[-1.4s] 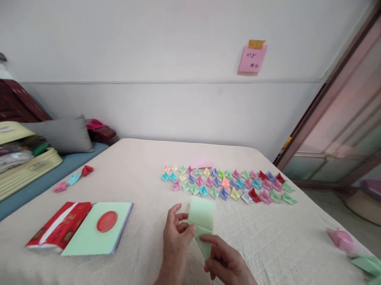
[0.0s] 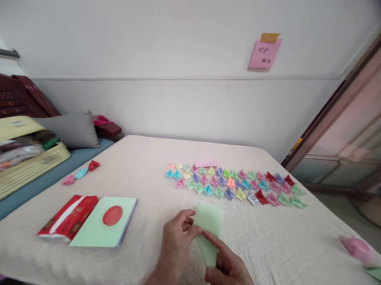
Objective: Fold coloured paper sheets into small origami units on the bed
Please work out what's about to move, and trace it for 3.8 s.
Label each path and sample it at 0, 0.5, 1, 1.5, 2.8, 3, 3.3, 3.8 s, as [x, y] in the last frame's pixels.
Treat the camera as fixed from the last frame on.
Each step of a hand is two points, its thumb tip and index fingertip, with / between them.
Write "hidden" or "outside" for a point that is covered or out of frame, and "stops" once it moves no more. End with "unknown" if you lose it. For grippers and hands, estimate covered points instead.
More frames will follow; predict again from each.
light green origami paper: [208, 228] [208, 226] [211, 220] [215, 236] [218, 230] [218, 230] [218, 231] [220, 241]
left hand: [201, 226]/[198, 215] [203, 232]/[201, 240] [199, 226]/[201, 231] [204, 235]/[208, 223] [212, 241]/[212, 245] [213, 243]/[211, 245] [214, 244]/[207, 245] [211, 250]/[205, 235]
right hand: [206, 270]/[201, 233] [210, 266]/[204, 229] [229, 242]/[239, 217] [227, 253]/[216, 243] [226, 236]/[233, 250] [227, 237]/[234, 250] [226, 237]/[236, 247] [221, 248]/[222, 252]

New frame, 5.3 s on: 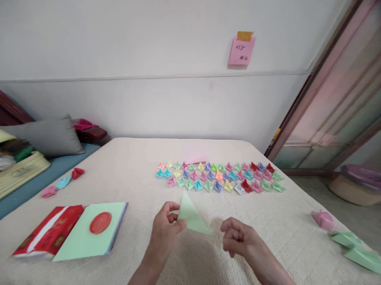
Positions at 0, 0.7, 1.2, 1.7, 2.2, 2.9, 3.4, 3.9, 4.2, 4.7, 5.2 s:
light green origami paper: [191, 217] [210, 233] [214, 228] [212, 233] [216, 238] [216, 240] [223, 247] [222, 248] [223, 248] [219, 243] [213, 237]
left hand: [187, 222]/[182, 211] [194, 237]/[206, 233] [189, 228]/[192, 214] [205, 231]/[200, 243] [207, 233]/[201, 245] [212, 237]/[204, 245] [214, 241]/[207, 252] [213, 242]/[206, 253] [214, 244]/[208, 254] [209, 236]/[203, 247] [207, 236]/[203, 240]
right hand: [221, 240]/[222, 233] [224, 218]/[212, 224] [219, 227]/[219, 228] [215, 229]/[217, 232] [223, 222]/[220, 233] [225, 231]/[221, 227] [229, 231]/[227, 226] [228, 229]/[225, 225] [229, 230]/[225, 225] [222, 243]/[219, 233] [215, 238]/[217, 242]

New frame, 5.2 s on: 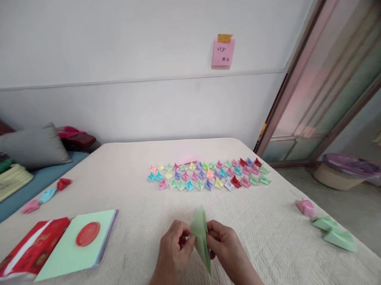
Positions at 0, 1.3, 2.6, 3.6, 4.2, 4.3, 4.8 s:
light green origami paper: [201, 236] [198, 240] [205, 237] [196, 237] [191, 233] [192, 233] [193, 228]
left hand: [195, 235]/[192, 240] [186, 236]/[197, 228] [196, 247]/[204, 248] [193, 234]/[185, 211] [181, 237]/[180, 217] [181, 238]/[184, 220] [214, 281]/[202, 231]
right hand: [203, 237]/[204, 241] [209, 239]/[195, 230] [205, 238]/[205, 243] [199, 224]/[202, 236] [201, 232]/[198, 228] [202, 233]/[198, 230] [209, 230]/[204, 228]

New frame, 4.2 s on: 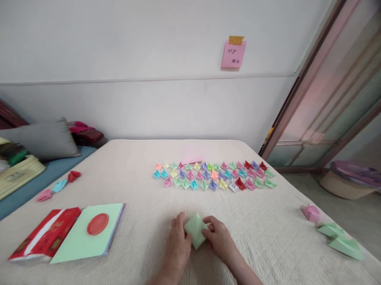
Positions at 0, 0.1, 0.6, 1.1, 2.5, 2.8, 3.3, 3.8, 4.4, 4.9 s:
left hand: [186, 233]/[185, 214] [186, 234]/[189, 217] [217, 277]/[206, 229] unknown
right hand: [206, 230]/[203, 226] [206, 230]/[203, 227] [213, 228]/[208, 226] [208, 227]/[201, 214] [213, 229]/[206, 233] [209, 237]/[205, 233] [205, 239]/[204, 232] [217, 228]/[210, 231] [203, 269]/[192, 251] [201, 270]/[197, 261]

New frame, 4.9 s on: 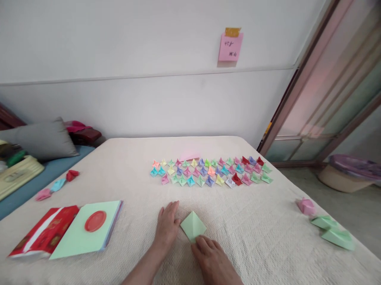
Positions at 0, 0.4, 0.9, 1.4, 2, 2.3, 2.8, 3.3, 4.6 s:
light green origami paper: [193, 226] [195, 224] [196, 221] [199, 223] [199, 227] [200, 225] [199, 228] [200, 230] [199, 227]
left hand: [175, 220]/[178, 203] [190, 231]/[185, 218] [192, 226]/[187, 224] [192, 224]/[188, 209] [193, 232]/[198, 226] [193, 228]/[194, 234] [193, 228]/[192, 219] [192, 225]/[200, 225] [186, 222]/[192, 219]
right hand: [196, 262]/[192, 255] [196, 253]/[191, 247] [207, 225]/[205, 210] [203, 222]/[206, 226] [202, 224]/[204, 226] [204, 224]/[203, 204] [200, 225]/[199, 229] [203, 223]/[202, 229] [207, 235]/[197, 233]

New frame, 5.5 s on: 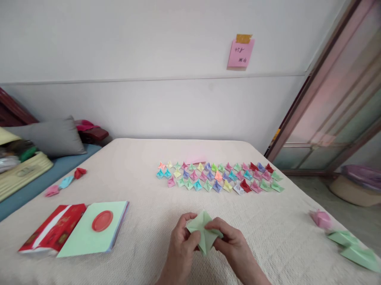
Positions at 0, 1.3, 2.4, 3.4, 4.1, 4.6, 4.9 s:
light green origami paper: [204, 232] [205, 227] [205, 227] [207, 233] [208, 237] stops
left hand: [201, 229]/[199, 219] [204, 233]/[204, 229] [203, 228]/[205, 226] [206, 238]/[208, 235] [207, 244]/[210, 235] [208, 246]/[205, 214] [209, 238]/[206, 228]
right hand: [211, 240]/[206, 232] [218, 228]/[217, 227] [218, 229]/[215, 229] [211, 232]/[217, 239] [210, 239]/[212, 241] [207, 241]/[204, 239] [206, 236]/[205, 238]

